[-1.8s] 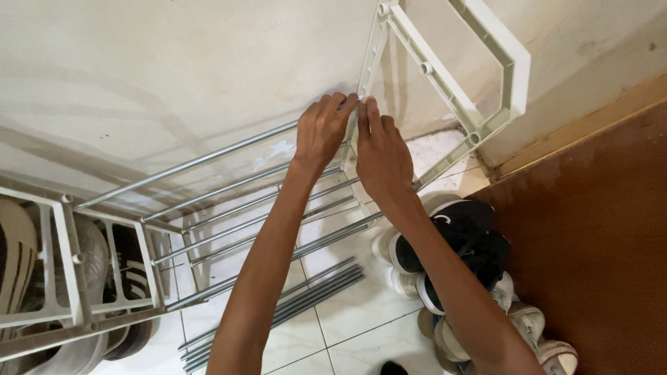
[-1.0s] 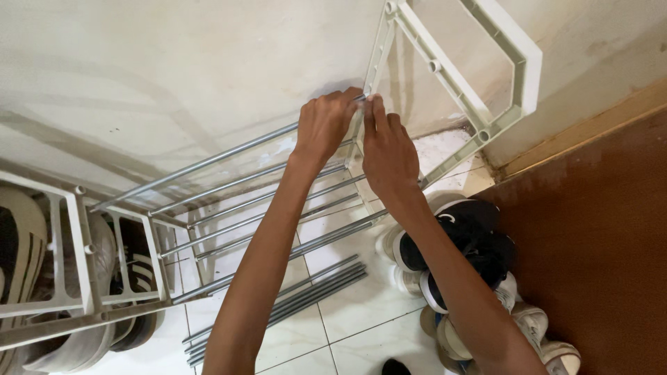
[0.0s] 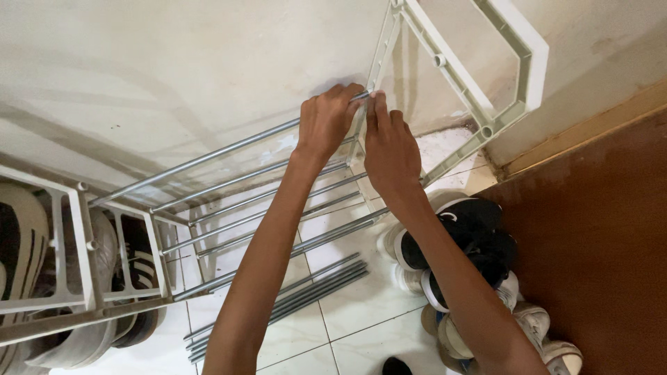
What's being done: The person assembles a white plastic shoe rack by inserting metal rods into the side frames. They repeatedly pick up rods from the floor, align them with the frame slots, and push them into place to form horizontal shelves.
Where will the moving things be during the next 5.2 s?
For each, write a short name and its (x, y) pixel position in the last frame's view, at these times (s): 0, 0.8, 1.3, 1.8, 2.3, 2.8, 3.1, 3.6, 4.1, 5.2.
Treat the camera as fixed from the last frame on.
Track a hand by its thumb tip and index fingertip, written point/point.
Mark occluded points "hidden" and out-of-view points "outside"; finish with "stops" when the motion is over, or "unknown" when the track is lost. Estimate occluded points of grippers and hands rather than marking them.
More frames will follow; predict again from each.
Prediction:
silver metal rod: (229, 149) (229, 149) (229, 154) (232, 154) (246, 172) (234, 165) (241, 165) (230, 221) (236, 214) (279, 208)
left hand: (361, 99)/(359, 90) (355, 102)/(361, 92) (348, 107)/(361, 92) (361, 100)/(365, 90) (346, 102)/(350, 100) (346, 129)/(349, 115) (323, 145)/(325, 137) (289, 208)/(282, 203) (269, 207)/(274, 203) (289, 210)/(282, 209)
right hand: (378, 140)/(376, 97) (379, 143)/(375, 99) (380, 144)/(377, 98) (380, 143)/(378, 99) (380, 140)/(378, 97) (358, 135)/(356, 101) (371, 135)/(365, 126) (317, 199)/(312, 187) (317, 194)/(314, 192) (366, 223)/(369, 215)

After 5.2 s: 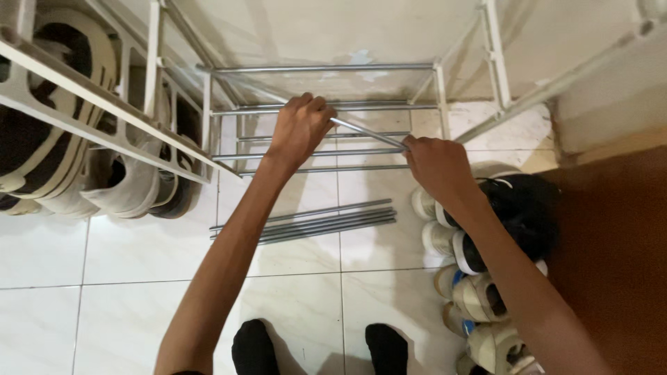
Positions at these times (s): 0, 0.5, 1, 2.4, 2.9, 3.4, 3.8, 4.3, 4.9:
silver metal rod: (325, 117) (334, 160) (314, 193) (284, 225) hidden hidden hidden hidden hidden
bunch of silver metal rods: (305, 224) (305, 224) (305, 224) (290, 236) (286, 235) (269, 236) (269, 236) (256, 231) (256, 231)
left hand: (334, 122)/(328, 118) (365, 169)/(355, 163) (329, 198)/(324, 194) (309, 253)/(299, 220) (300, 248)/(292, 222) (283, 246)/(275, 224) (282, 242)/(278, 224) (292, 228)/(288, 216) (233, 190)/(228, 185)
right hand: (407, 154)/(411, 148) (398, 171)/(414, 162) (356, 196)/(368, 184) (318, 230)/(319, 217) (323, 249)/(315, 219) (305, 246)/(297, 223) (307, 245)/(300, 223) (302, 233)/(301, 220) (256, 186)/(258, 177)

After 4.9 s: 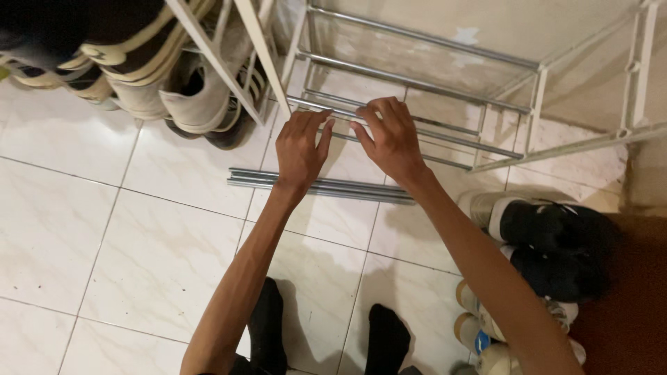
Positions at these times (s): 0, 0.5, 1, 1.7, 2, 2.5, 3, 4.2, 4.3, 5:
silver metal rod: (415, 130) (411, 119) stops
left hand: (331, 121)/(328, 114) (282, 89)/(268, 70) (278, 92)/(266, 65) (276, 89)/(266, 66) (274, 88)/(267, 69) (275, 85)/(266, 66) (276, 85)/(266, 69) (277, 89)/(270, 73) (280, 89)/(272, 77) (278, 92)/(272, 79)
right hand: (353, 125)/(360, 116) (297, 97)/(293, 86) (292, 94)/(288, 87) stops

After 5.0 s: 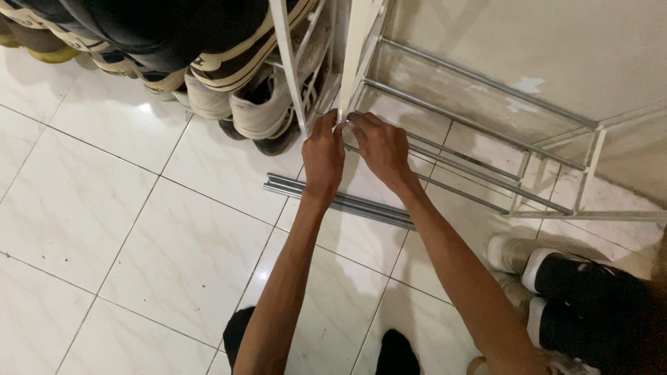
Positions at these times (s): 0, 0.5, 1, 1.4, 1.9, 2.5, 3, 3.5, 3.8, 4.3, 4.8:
silver metal rod: (459, 168) (459, 167) (459, 167) (458, 169) (459, 171) (462, 171) (462, 170) (462, 170) (458, 165) (448, 165) (440, 160)
left hand: (339, 126)/(336, 112) (345, 122)/(341, 111) (344, 118)/(338, 115) (344, 118)/(340, 111) (341, 120)/(337, 114) (352, 132)/(341, 131) (449, 158)/(450, 155) (557, 202)/(566, 192) (588, 218)/(601, 210) (579, 211)/(580, 210) (572, 205)/(567, 202)
right hand: (352, 128)/(350, 119) (352, 128)/(351, 121) (351, 126)/(349, 120) (357, 128)/(348, 120) (357, 135)/(349, 126) (365, 138)/(366, 131) (463, 160)/(464, 154) (573, 210)/(576, 218) (609, 221)/(628, 226) (594, 214)/(600, 208) (582, 207)/(590, 203)

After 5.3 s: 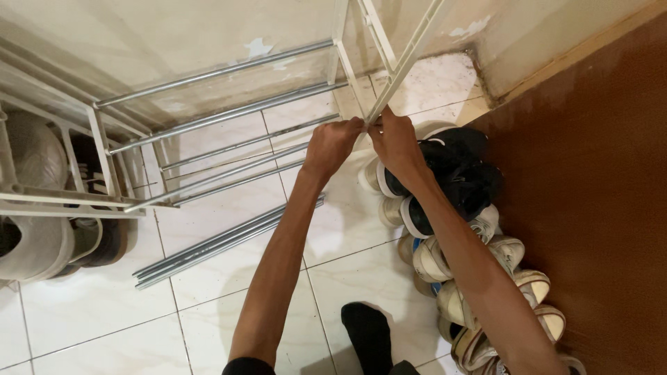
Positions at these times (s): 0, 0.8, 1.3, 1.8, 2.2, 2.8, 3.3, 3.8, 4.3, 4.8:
silver metal rod: (246, 168) (243, 161) (243, 163) (241, 167) (242, 167) (242, 173) (245, 176) (239, 184) (234, 200) (229, 224)
left hand: (359, 128)/(359, 126) (361, 125)/(359, 122) (362, 125)/(356, 124) (361, 126)/(356, 125) (360, 129)/(358, 120) (358, 126)/(357, 124) (342, 133)/(350, 123) (338, 136)/(325, 137) (300, 181)/(296, 168) (215, 242)/(220, 231)
right hand: (371, 126)/(374, 113) (363, 125)/(373, 113) (367, 124)/(372, 113) (367, 124)/(372, 113) (366, 122)/(373, 110) (367, 125)/(373, 113) (365, 124)/(372, 112) (356, 137)/(369, 138) (321, 165)/(320, 161) (302, 193)/(305, 187)

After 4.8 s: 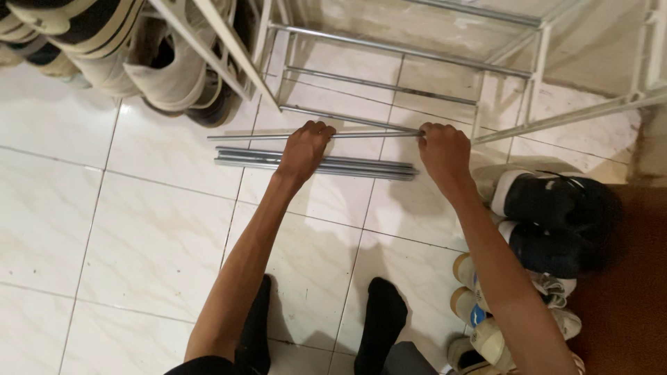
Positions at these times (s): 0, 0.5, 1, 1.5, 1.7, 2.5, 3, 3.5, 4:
silver metal rod: (328, 135) (305, 147) (307, 150) hidden hidden hidden hidden hidden hidden
bunch of silver metal rods: (316, 165) (316, 165) (312, 160) (310, 156) (310, 156) (302, 154) stops
left hand: (322, 140)/(330, 133) (313, 150)/(320, 146) (318, 154)/(321, 150) (324, 173)/(324, 146) (325, 172)/(325, 145) (297, 71)/(295, 44) (264, 48)/(245, 6) stops
right hand: (418, 139)/(423, 135) (369, 154)/(371, 151) (344, 163)/(344, 149) (342, 175)/(341, 149) (342, 176)/(341, 151) (328, 78)/(331, 65) (275, 19)/outside (259, 12)/(254, 0) (260, 11)/(260, 12)

